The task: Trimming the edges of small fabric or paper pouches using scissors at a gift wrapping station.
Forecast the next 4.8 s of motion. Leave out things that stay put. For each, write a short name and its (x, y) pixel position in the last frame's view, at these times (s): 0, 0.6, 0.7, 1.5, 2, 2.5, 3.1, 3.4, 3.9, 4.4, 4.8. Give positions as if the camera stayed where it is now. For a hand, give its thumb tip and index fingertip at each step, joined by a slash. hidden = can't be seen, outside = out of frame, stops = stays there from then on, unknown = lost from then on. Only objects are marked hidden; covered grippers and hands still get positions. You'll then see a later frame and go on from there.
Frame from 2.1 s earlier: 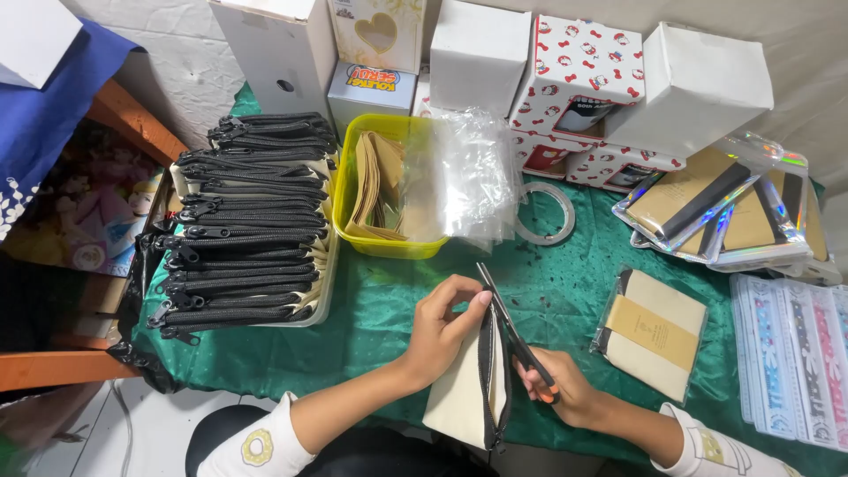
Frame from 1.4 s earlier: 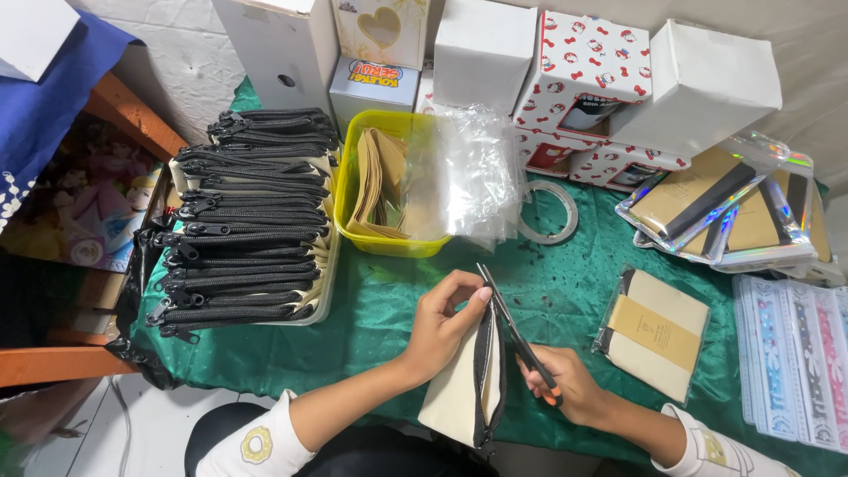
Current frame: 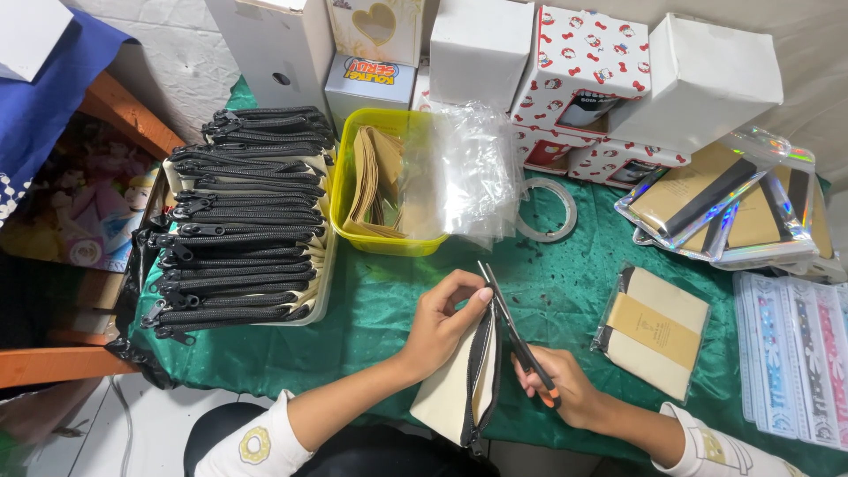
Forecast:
black and orange scissors: (515, 335) (515, 334) (514, 334) (518, 335) (517, 334) (522, 334) (529, 330) (542, 329) (521, 343) (517, 338) (517, 335)
right hand: (528, 371)/(523, 386) (526, 368)/(527, 384) (525, 368)/(526, 385) (528, 368)/(527, 384) (530, 369)/(528, 383) (537, 369)/(524, 384) (538, 362)/(531, 382) (513, 362)/(503, 348) (533, 374)/(521, 388) (531, 372)/(525, 390) (526, 367)/(520, 378)

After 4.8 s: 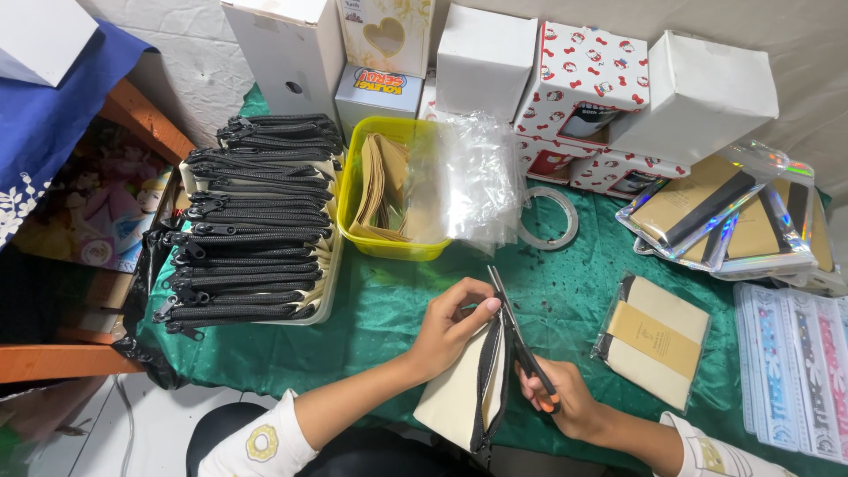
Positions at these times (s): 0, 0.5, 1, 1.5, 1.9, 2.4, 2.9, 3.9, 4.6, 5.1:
cream fabric pouch with black zipper: (465, 388) (466, 383) (464, 386) (479, 390) (484, 379) (468, 381) (477, 387) stops
black and orange scissors: (518, 342) (522, 339) (515, 341) (530, 333) (544, 329) (516, 341) (521, 334) (512, 332) (515, 333) (524, 331)
left hand: (495, 302)/(495, 305) (491, 302)/(487, 306) (489, 302)/(486, 298) (503, 320)/(507, 288) (496, 304)/(511, 298) (490, 302)/(487, 302) (494, 300)/(497, 290) (490, 297)/(488, 294) (491, 298)/(483, 307) (492, 297)/(485, 307)
right hand: (526, 374)/(520, 385) (529, 376)/(523, 386) (520, 373)/(524, 390) (544, 375)/(523, 380) (547, 362)/(534, 379) (514, 374)/(529, 381) (522, 369)/(529, 377) (522, 364)/(526, 381) (524, 368)/(528, 383) (532, 360)/(529, 376)

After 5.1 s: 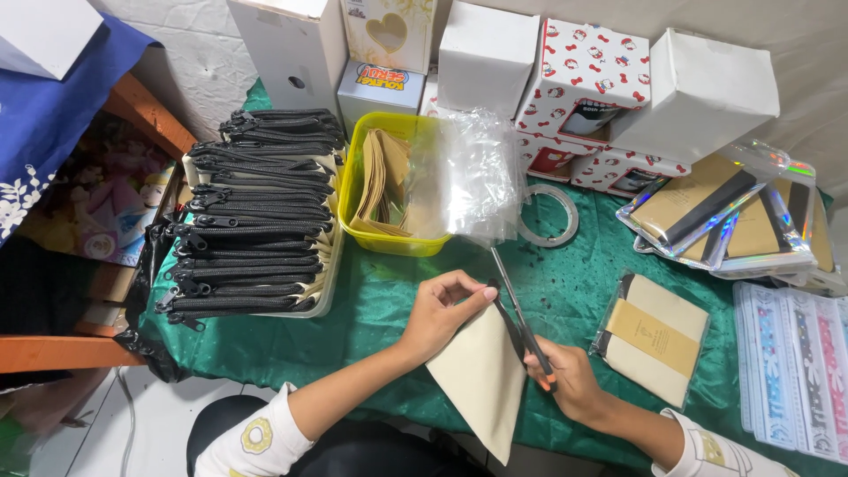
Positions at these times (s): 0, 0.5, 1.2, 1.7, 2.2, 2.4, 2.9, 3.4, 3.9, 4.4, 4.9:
black and orange scissors: (523, 326) (513, 335) (514, 331) (513, 329) (520, 331) (517, 332) (510, 339) (514, 330) stops
left hand: (491, 291)/(485, 301) (491, 292)/(482, 301) (492, 294)/(484, 297) (491, 293)/(488, 293) (489, 289)/(487, 291) (488, 289)/(488, 291) (472, 275)/(473, 281) (480, 280)/(483, 285) stops
right hand: (531, 355)/(527, 371) (513, 375)/(530, 379) (521, 366)/(527, 379) (522, 362)/(528, 377) (529, 368)/(531, 381) (523, 368)/(529, 380) (511, 386)/(525, 383) (519, 363)/(527, 377) (526, 365)/(528, 381) stops

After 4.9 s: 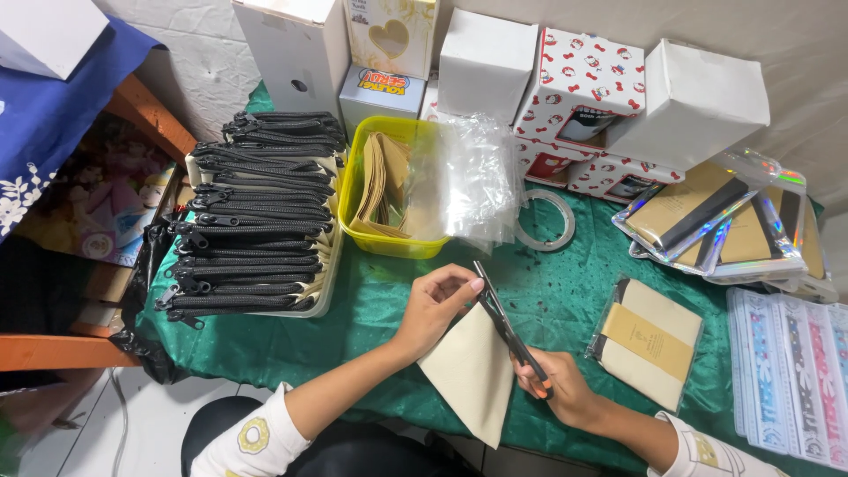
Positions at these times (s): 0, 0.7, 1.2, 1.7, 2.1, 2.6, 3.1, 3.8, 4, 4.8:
black and orange scissors: (510, 331) (511, 337) (515, 333) (516, 330) (498, 334) (497, 343) (503, 324) (498, 317) (501, 318) (505, 317)
right hand: (522, 365)/(518, 380) (521, 364)/(521, 382) (524, 358)/(521, 377) (527, 357)/(531, 384) (517, 367)/(509, 377) (508, 375)/(512, 382) (516, 359)/(517, 378) (512, 360)/(513, 376) (511, 356)/(511, 371) (520, 358)/(522, 376)

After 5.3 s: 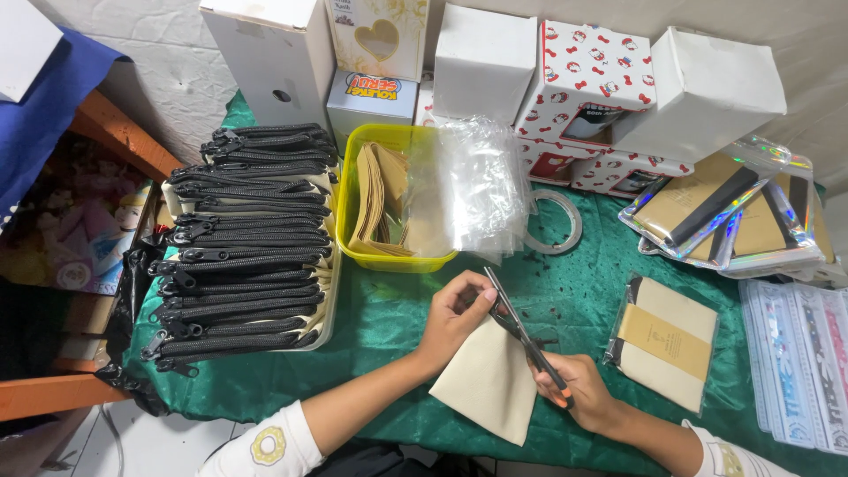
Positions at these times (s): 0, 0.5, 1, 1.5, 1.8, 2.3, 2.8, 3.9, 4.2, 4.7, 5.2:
cream fabric pouch with black zipper: (489, 379) (487, 380) (486, 377) (488, 377) (492, 373) (502, 367) (507, 355) (510, 372) (505, 386) (514, 411) (512, 401)
black and orange scissors: (526, 339) (523, 341) (523, 337) (524, 337) (586, 325) (540, 316) (488, 321) stops
left hand: (493, 291)/(494, 297) (495, 293)/(496, 299) (495, 292)/(499, 294) (495, 291)/(497, 294) (495, 290)/(498, 294) (466, 336)/(447, 305) (463, 333)/(464, 314) (490, 339)/(488, 310) (491, 362)/(493, 316) (490, 341)/(507, 326) (488, 340)/(492, 331)
right hand: (536, 371)/(549, 392) (538, 372)/(550, 396) (540, 374)/(546, 391) (537, 367)/(548, 391) (570, 344)/(560, 347) (550, 326)/(555, 311) (556, 344)/(546, 321) (523, 309)/(522, 303) (516, 321)/(510, 311) (506, 339)/(497, 337) (513, 329)/(506, 328)

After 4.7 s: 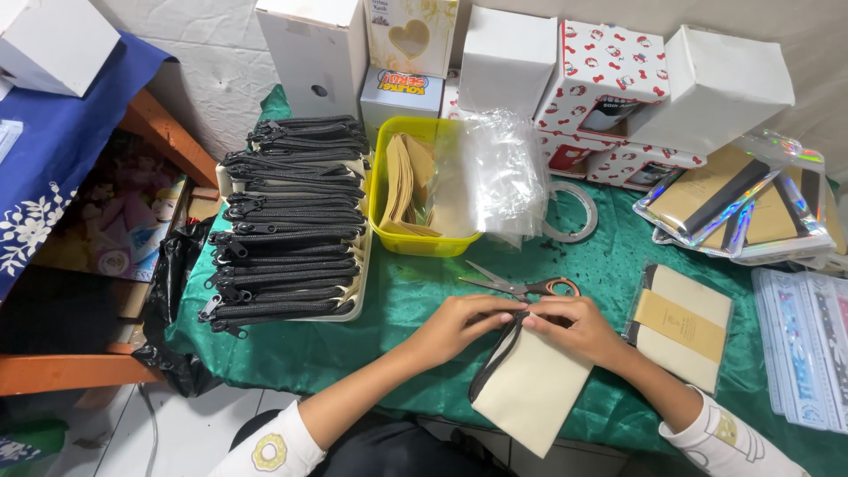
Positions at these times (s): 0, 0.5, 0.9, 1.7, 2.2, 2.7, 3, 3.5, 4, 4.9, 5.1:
cream fabric pouch with black zipper: (531, 383) (530, 374) (558, 311) (553, 294) (531, 319) (529, 318) (543, 309) (536, 314) (515, 285) (523, 289) (525, 285)
printed kraft paper band: hidden hidden hidden hidden hidden (415, 164) (411, 177) (560, 280) (524, 293) (525, 302) (520, 297)
left hand: (509, 316)/(526, 303) (507, 316)/(512, 308) (493, 285)/(497, 281) (487, 307)/(488, 296) (498, 307)/(498, 290) (499, 308)/(503, 290) (491, 313)/(454, 316) (526, 287)/(531, 285) (487, 274)/(495, 257) (496, 282)/(505, 268) (492, 280)/(500, 269)
right hand: (524, 317)/(515, 317) (530, 309)/(523, 308) (596, 247)/(586, 254) (468, 269)/(465, 246) (403, 194)/(413, 179) (408, 185)/(416, 175) (435, 223)/(432, 213) (570, 324)/(571, 284) (527, 348)/(528, 304) (537, 344)/(536, 313) (538, 329)/(550, 317)

